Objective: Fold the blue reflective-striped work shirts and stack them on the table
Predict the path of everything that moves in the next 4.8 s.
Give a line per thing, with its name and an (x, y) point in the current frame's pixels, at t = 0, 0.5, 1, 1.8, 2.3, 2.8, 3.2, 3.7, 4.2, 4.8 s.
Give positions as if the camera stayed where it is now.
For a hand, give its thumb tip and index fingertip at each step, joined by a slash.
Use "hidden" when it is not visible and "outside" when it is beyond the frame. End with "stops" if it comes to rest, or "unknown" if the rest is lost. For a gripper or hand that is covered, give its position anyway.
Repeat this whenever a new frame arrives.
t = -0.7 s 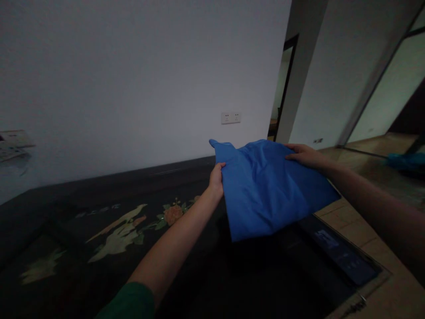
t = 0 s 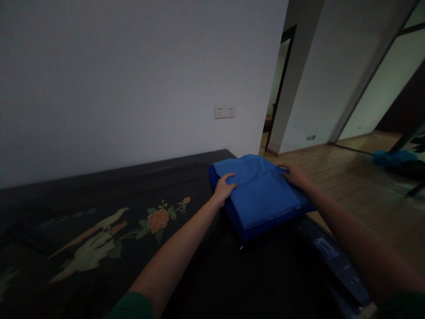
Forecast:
light blue reflective-striped work shirt: (260, 188) (255, 182) (247, 184) (260, 189) stops
left hand: (237, 186)/(235, 174) (262, 204)/(260, 189) (270, 223)/(279, 208) (132, 254)/(140, 261) (123, 311)/outside outside outside outside outside outside
right hand: (281, 173)/(276, 166) (260, 172)/(260, 166) (244, 174)/(247, 168) (169, 233)/(164, 230) outside outside outside/(133, 318) outside stops

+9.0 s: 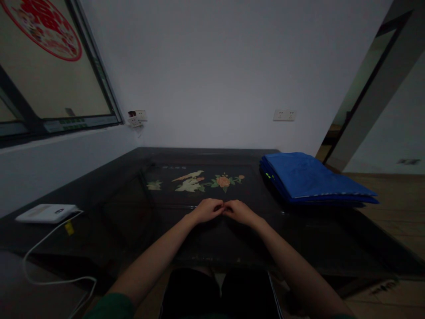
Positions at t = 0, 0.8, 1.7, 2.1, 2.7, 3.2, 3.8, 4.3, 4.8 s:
light blue reflective-striped work shirt: (311, 175) (311, 175) (311, 175) (311, 175) (311, 175) (311, 175) (301, 173) (300, 155) (258, 219)
left hand: (223, 209)/(221, 212) (223, 210)/(221, 213) (223, 210)/(222, 213) (223, 209)/(221, 213) (223, 210)/(222, 212) (222, 210)/(222, 212) (222, 209)/(222, 212) (229, 206)/(231, 208) (239, 190)/(241, 191)
right hand: (224, 213)/(222, 213) (223, 213)/(222, 214) (224, 213)/(222, 213) (223, 212)/(222, 213) (224, 213)/(223, 214) (305, 173)/(303, 171) (326, 171)/(323, 175) (297, 122)/(307, 124) (265, 125)/(280, 134)

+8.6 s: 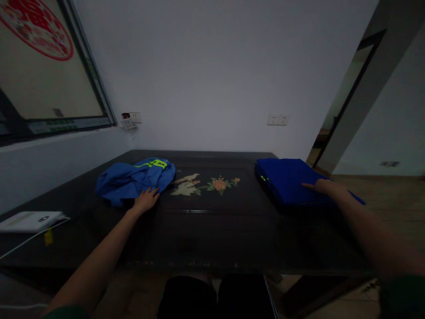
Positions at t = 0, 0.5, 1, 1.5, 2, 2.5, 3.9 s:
dark blue reflective-striped work shirt: (300, 181) (301, 173) (302, 166) (270, 219) (249, 233) (242, 228) (224, 215)
left hand: (159, 194)/(158, 189) (163, 191)/(164, 186) (221, 201)/(227, 197) (226, 196)/(226, 187) (225, 216)/(220, 203) (208, 213)/(213, 214) (200, 40)/(198, 71)

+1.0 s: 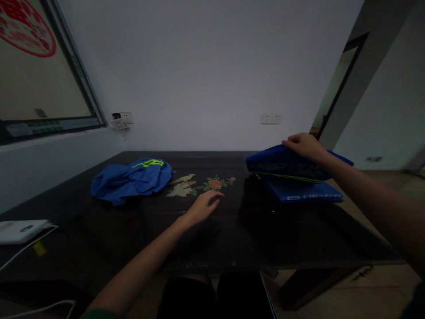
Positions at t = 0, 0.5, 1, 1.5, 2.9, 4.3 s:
dark blue reflective-striped work shirt: (296, 163) (282, 219) (253, 232) (246, 227) (222, 216) (209, 195)
left hand: (218, 200)/(224, 196) (222, 195)/(222, 186) (222, 215)/(217, 203) (205, 213)/(210, 214) (192, 36)/(191, 68) (191, 196)/(179, 180)
right hand: (282, 143)/(290, 150) (256, 166)/(253, 169) unknown

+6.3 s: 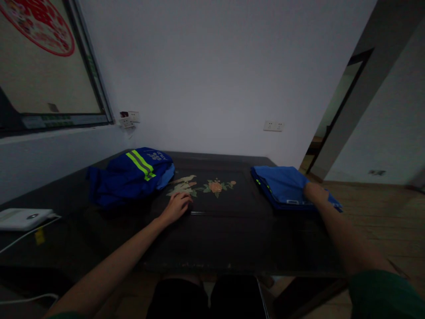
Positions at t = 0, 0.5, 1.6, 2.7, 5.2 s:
light blue reflective-striped work shirt: (290, 185) (282, 170) (222, 175) (220, 196) (61, 119)
left hand: (187, 204)/(193, 203) (205, 200)/(211, 198) (204, 123)/(211, 128) (224, 102)/(207, 117) (52, 123)/(23, 117)
right hand: (306, 188)/(305, 190) (282, 156)/(287, 157) (269, 115)/(275, 120) (235, 117)/(242, 115) (251, 195)/(249, 194)

